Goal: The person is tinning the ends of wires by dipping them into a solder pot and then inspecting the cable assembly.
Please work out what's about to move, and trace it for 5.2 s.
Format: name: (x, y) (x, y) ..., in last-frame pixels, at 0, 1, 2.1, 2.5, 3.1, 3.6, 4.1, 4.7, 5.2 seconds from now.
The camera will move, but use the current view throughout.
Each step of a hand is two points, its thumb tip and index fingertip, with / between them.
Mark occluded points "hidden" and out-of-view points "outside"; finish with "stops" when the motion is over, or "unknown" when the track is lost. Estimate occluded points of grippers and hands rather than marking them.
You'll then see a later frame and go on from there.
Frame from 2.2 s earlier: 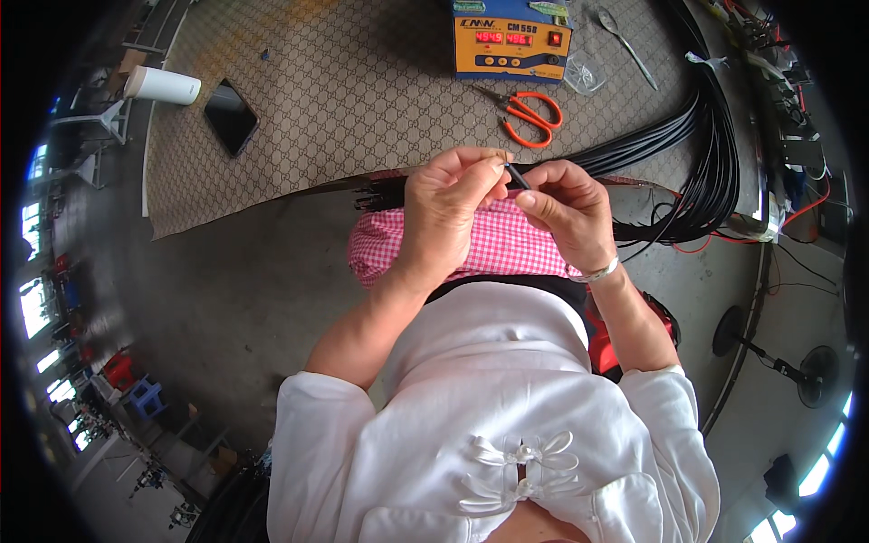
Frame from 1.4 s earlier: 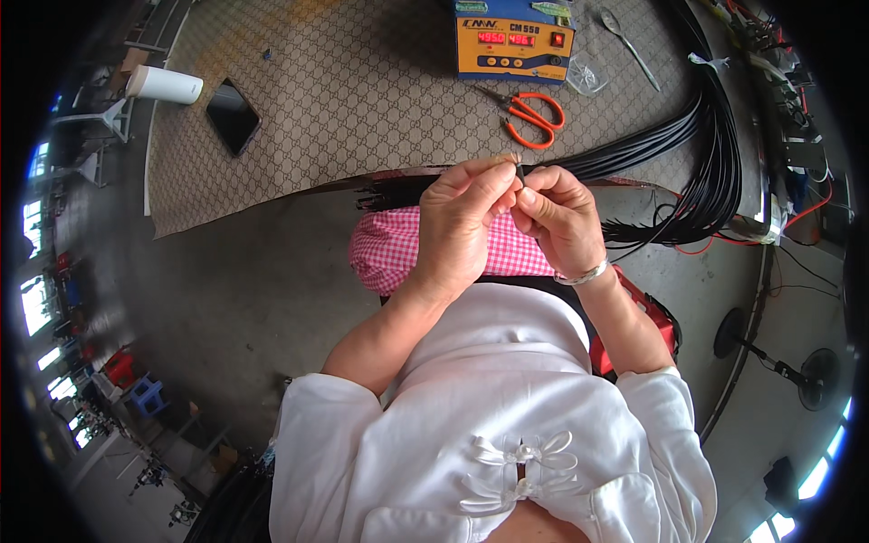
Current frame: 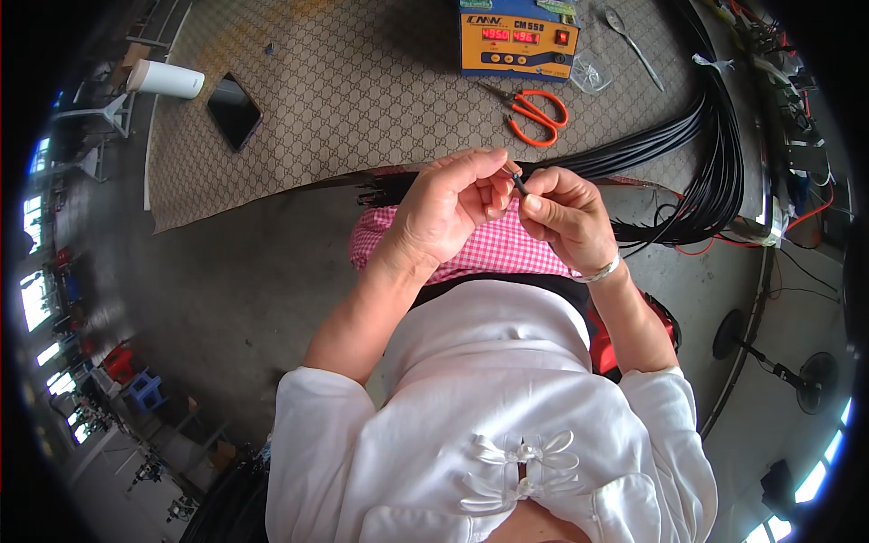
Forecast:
single black cable: (520, 186) (517, 197) (520, 176) (520, 176) (525, 171) (528, 170) (532, 164) (602, 105) (613, 84)
left hand: (488, 146)/(507, 168) (493, 158)/(504, 179) (497, 165)/(507, 159) (495, 164)/(504, 158) (493, 149)/(508, 157) (490, 149)/(510, 158) (496, 150)/(516, 150) (494, 138)/(504, 139) (478, 140)/(487, 141)
right hand: (532, 195)/(529, 196) (534, 200)/(525, 202) (535, 185)/(531, 190) (535, 186)/(529, 188) (536, 181)/(533, 182) (543, 178)/(537, 181) (545, 172)/(537, 176) (609, 114)/(608, 112) (626, 86)/(624, 84)

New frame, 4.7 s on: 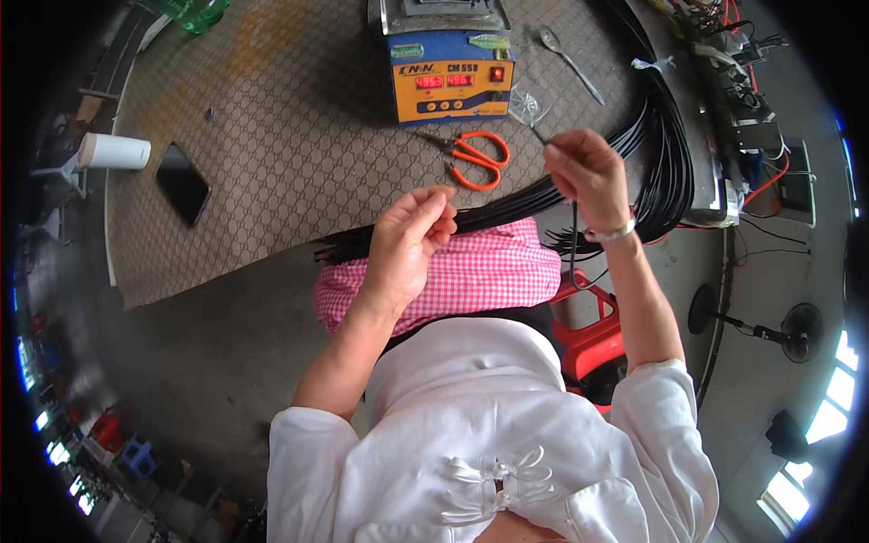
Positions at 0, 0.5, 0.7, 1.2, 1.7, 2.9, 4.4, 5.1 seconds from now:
single black cable: (543, 140) (553, 107) (551, 109) (557, 109) (555, 106) (507, 55) outside (479, 1)
right hand: (551, 148)/(550, 145) (567, 109)/(565, 106) (566, 109)/(561, 106) (569, 114)/(566, 105) (570, 109)/(564, 107) (524, 55)/(511, 50) outside outside

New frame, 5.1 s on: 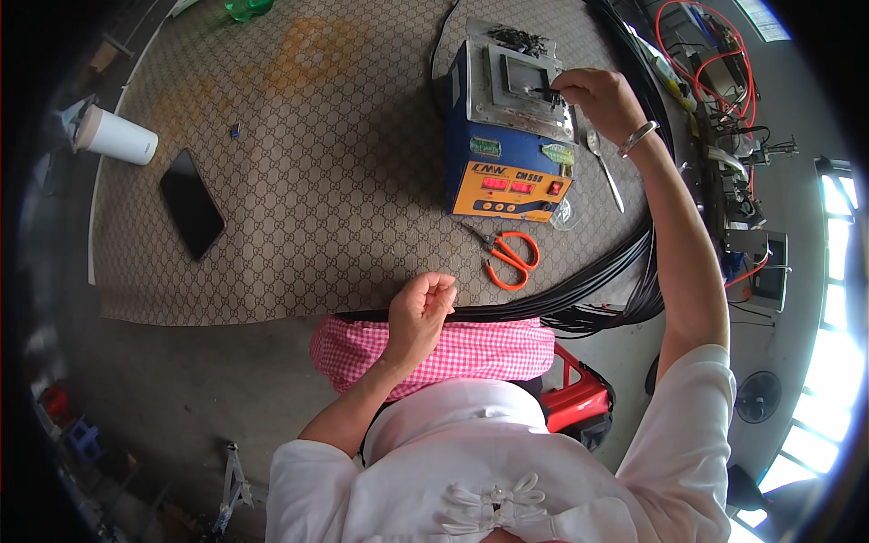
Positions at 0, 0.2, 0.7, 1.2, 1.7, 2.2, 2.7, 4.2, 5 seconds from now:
single black cable: (549, 91) (553, 89) (565, 85) (550, 93) (549, 94) (548, 88) (558, 89) (567, 126) (552, 274)
right hand: (565, 86)/(557, 80) (569, 87)/(561, 81) (579, 94)/(572, 87) (563, 100)/(562, 90) (565, 100)/(562, 94) (566, 89)/(563, 85) (573, 96)/(568, 87) (579, 142)/(574, 126) (563, 287)/(559, 270)

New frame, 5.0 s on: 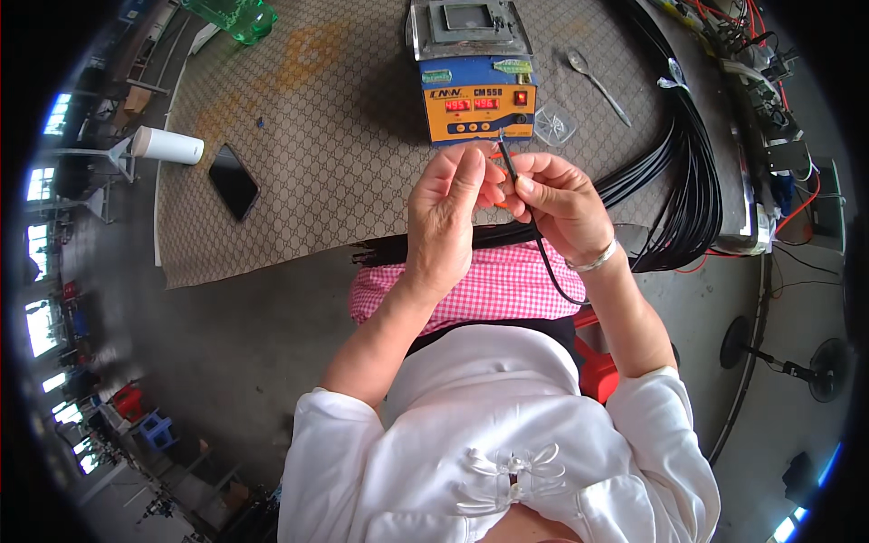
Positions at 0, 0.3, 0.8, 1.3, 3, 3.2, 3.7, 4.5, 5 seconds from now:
single black cable: (511, 166) (501, 174) (495, 177) (509, 137) (504, 30) (505, 27) (489, 84) (473, 149) (476, 173)
left hand: (469, 154)/(493, 155) (468, 155)/(492, 174) (468, 155)/(491, 168) (450, 143)/(485, 150) (437, 178)/(456, 179) (437, 178)/(454, 178) (426, 142)/(443, 140) (426, 125)/(458, 141) (463, 174)/(472, 160)
right hand: (527, 178)/(517, 161) (519, 187)/(506, 172) (516, 189)/(501, 178) (528, 149)/(519, 136) (519, 28)/(511, 21) (518, 30)/(511, 24) (510, 93)/(497, 86) (498, 156)/(490, 160) (488, 198)/(489, 187)

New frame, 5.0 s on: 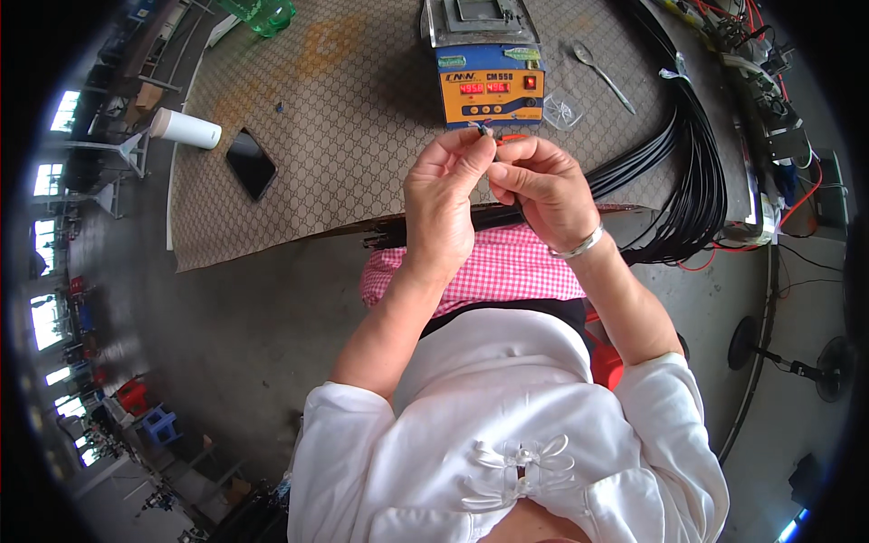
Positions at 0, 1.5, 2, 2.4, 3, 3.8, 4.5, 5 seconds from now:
single black cable: (490, 141) (435, 188) (436, 190) (436, 209) (438, 215) (440, 215) (440, 212) (451, 197)
orange-handled scissors: (511, 140) (486, 216) (480, 217) (478, 216) (467, 219) (464, 217) (502, 173) (501, 156)
left hand: (479, 140)/(486, 129) (431, 193)/(438, 174) (431, 196)/(437, 176) (434, 206)/(432, 203) (436, 210)/(435, 208) (439, 212)/(438, 210) (437, 217)/(441, 204) (441, 197)/(449, 191)
right hand: (501, 165)/(502, 155) (481, 194)/(466, 231) (474, 197)/(467, 235) (464, 198)/(460, 229) (455, 201)/(452, 232) (454, 198)/(454, 228) (505, 167)/(499, 143) (461, 222)/(461, 213)

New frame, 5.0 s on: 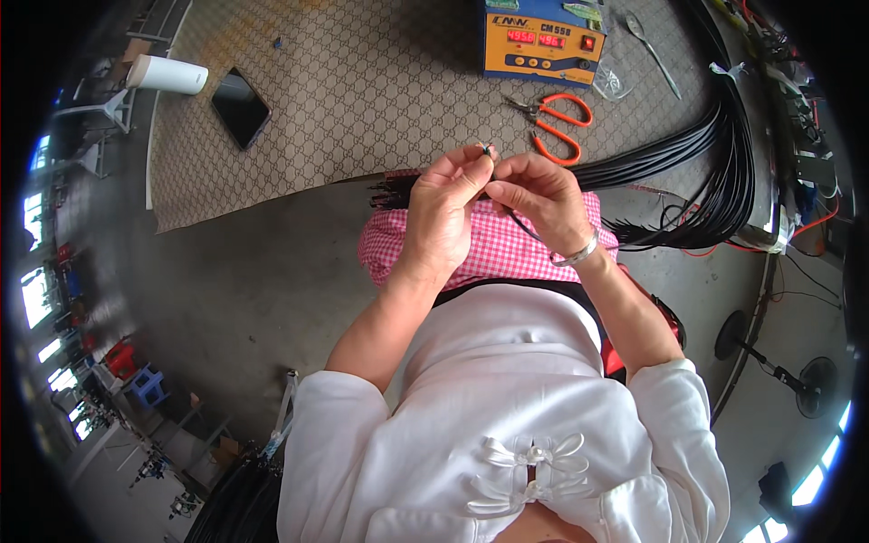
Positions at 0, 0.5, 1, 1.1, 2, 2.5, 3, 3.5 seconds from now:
single black cable: (487, 156) (497, 167) (504, 165) (505, 163) (553, 83) outside stops
left hand: (477, 155)/(487, 150) (457, 137)/(476, 145) (465, 137)/(481, 146) (467, 135)/(485, 145) (466, 118)/(489, 118) (452, 128)/(465, 124) stops
right hand: (496, 187)/(495, 176) (509, 184)/(512, 180) (517, 182)/(517, 174) (517, 181)/(519, 175) (568, 101)/(567, 94) outside outside outside

